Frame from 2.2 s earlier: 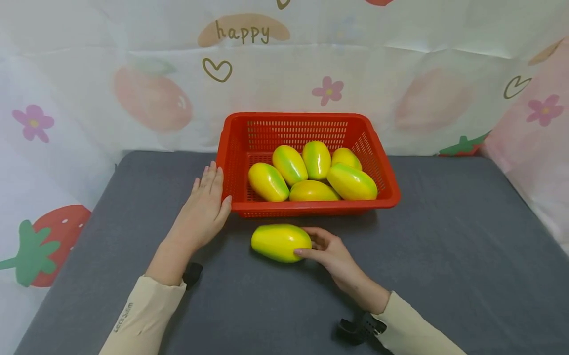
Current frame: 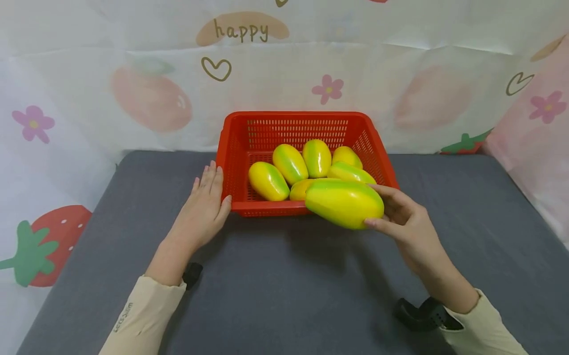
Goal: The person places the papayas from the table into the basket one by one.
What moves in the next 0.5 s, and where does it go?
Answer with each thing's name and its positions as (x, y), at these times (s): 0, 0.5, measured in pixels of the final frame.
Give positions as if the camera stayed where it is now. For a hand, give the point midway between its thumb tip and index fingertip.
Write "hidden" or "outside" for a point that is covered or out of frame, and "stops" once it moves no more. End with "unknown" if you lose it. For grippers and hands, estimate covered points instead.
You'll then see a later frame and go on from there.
yellow-green papaya: (344, 203) (308, 179)
right hand: (356, 201) (321, 175)

